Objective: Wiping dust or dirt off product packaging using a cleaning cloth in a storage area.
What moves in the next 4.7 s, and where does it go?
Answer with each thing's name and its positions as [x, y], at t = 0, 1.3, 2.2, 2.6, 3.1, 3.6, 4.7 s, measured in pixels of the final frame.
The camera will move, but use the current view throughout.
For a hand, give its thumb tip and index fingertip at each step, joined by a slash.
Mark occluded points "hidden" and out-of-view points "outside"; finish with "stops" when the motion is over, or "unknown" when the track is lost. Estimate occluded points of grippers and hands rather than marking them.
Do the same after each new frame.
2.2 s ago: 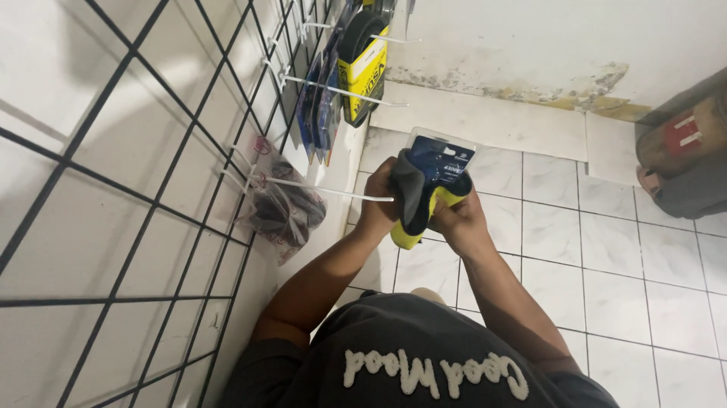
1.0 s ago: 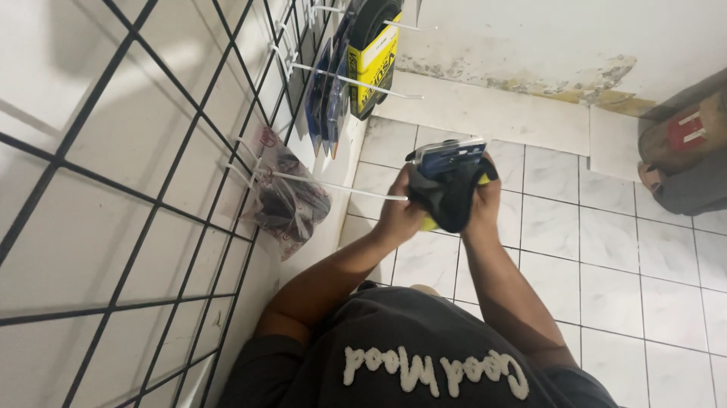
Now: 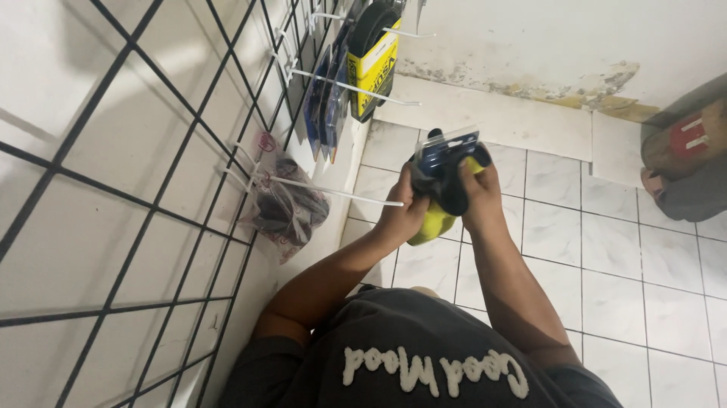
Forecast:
blue blister pack with bulb: [448, 158] [465, 153] [462, 136] [466, 141] [457, 145] [464, 145] [458, 155]
yellow and grey cleaning cloth: [441, 206] [452, 204] [447, 190] [453, 195] [440, 196] [446, 193] [437, 190]
left hand: [431, 195]/[436, 171] [445, 195]/[452, 155] [443, 177]/[446, 151] [446, 164]/[446, 163] [437, 175]/[443, 159] [434, 176]/[446, 145] [443, 167]/[432, 149]
right hand: [460, 162]/[460, 154] [480, 163]/[481, 161] [452, 178]/[471, 161] [480, 160]/[473, 154] [457, 175]/[462, 163] [462, 170]/[468, 157] [449, 179]/[461, 153]

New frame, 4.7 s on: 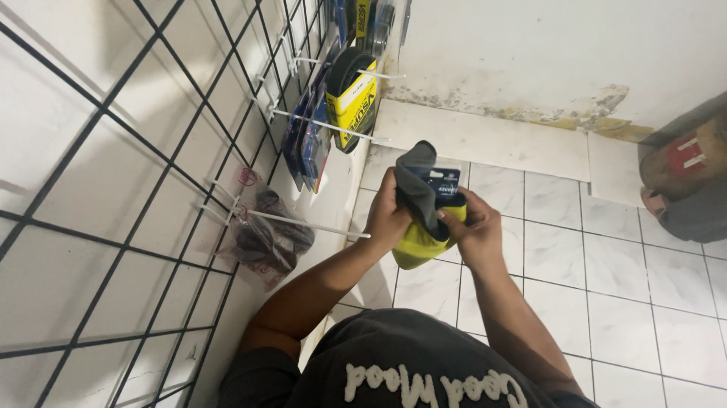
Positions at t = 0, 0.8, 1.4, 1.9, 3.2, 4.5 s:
blue blister pack with bulb: [441, 187] [450, 170] [444, 173] [451, 167] [455, 174] [436, 193]
yellow and grey cleaning cloth: [421, 221] [437, 225] [431, 224] [436, 222] [435, 234] [418, 232]
left hand: [427, 199]/[415, 182] [427, 201]/[425, 194] [432, 201]/[430, 189] [435, 211]/[429, 201] [425, 220]/[427, 204] [405, 197]/[411, 176]
right hand: [433, 210]/[444, 185] [455, 189]/[466, 171] [444, 197]/[449, 195] [443, 206]/[458, 181] [444, 218]/[455, 192] [429, 230]/[430, 218]

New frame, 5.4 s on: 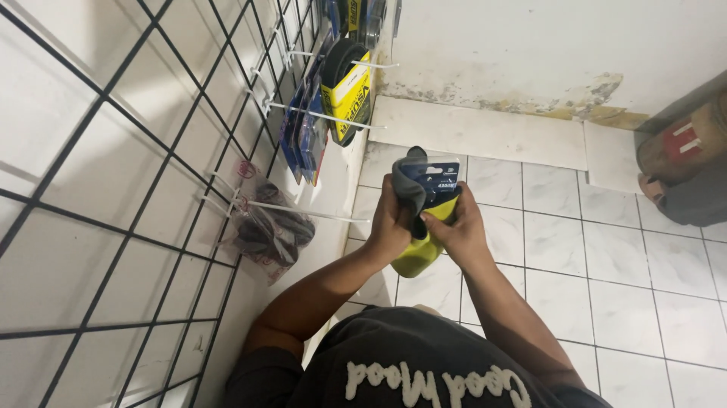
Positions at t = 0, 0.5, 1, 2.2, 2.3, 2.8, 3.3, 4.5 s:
blue blister pack with bulb: [437, 187] [435, 182] [457, 164] [455, 167] [455, 168] [446, 165] [444, 164] [446, 172]
yellow and grey cleaning cloth: [418, 232] [422, 233] [442, 227] [438, 221] [438, 222] [435, 228] [430, 229] [431, 207]
left hand: [413, 208]/[417, 181] [414, 203]/[419, 182] [434, 211]/[432, 185] [422, 199]/[425, 185] [421, 201]/[423, 181] [414, 208]/[420, 174] [424, 207]/[423, 174] [427, 201]/[409, 144]
right hand: [415, 219]/[433, 192] [448, 196]/[435, 201] [461, 187]/[455, 188] [452, 203]/[455, 187] [453, 204]/[455, 186] [447, 204]/[454, 193] [436, 206]/[449, 198] [450, 203]/[488, 193]

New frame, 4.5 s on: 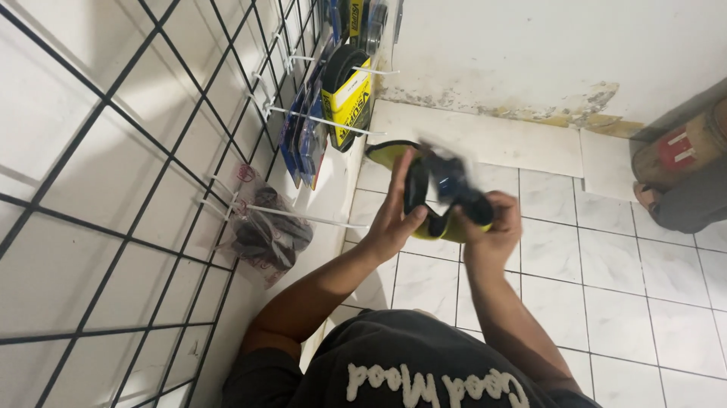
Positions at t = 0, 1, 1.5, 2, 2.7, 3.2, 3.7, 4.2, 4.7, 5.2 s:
blue blister pack with bulb: [446, 179] [432, 186] [431, 185] [403, 191] [409, 189] [422, 178] [442, 165] [447, 171] [452, 161] [449, 157]
yellow and grey cleaning cloth: [432, 213] [419, 223] [410, 229] [411, 240] [413, 234] [418, 250] [442, 231] [448, 233] [433, 215] [437, 210]
left hand: [428, 207]/[411, 151] [404, 221]/[430, 192] [403, 207]/[414, 191] [370, 194]/[404, 183] [376, 168]/[428, 166] [423, 192]/[411, 159] [429, 209]/[429, 177] [429, 209]/[432, 183] [430, 210]/[431, 183] [426, 209]/[426, 177]
right hand: [450, 210]/[488, 201] [398, 232]/[417, 179] [383, 244]/[400, 186] [392, 255]/[419, 201] [388, 268]/[387, 231] [424, 221]/[435, 187] [472, 192]/[485, 161] [475, 196]/[484, 166] [427, 201]/[428, 171] [426, 205]/[423, 175]

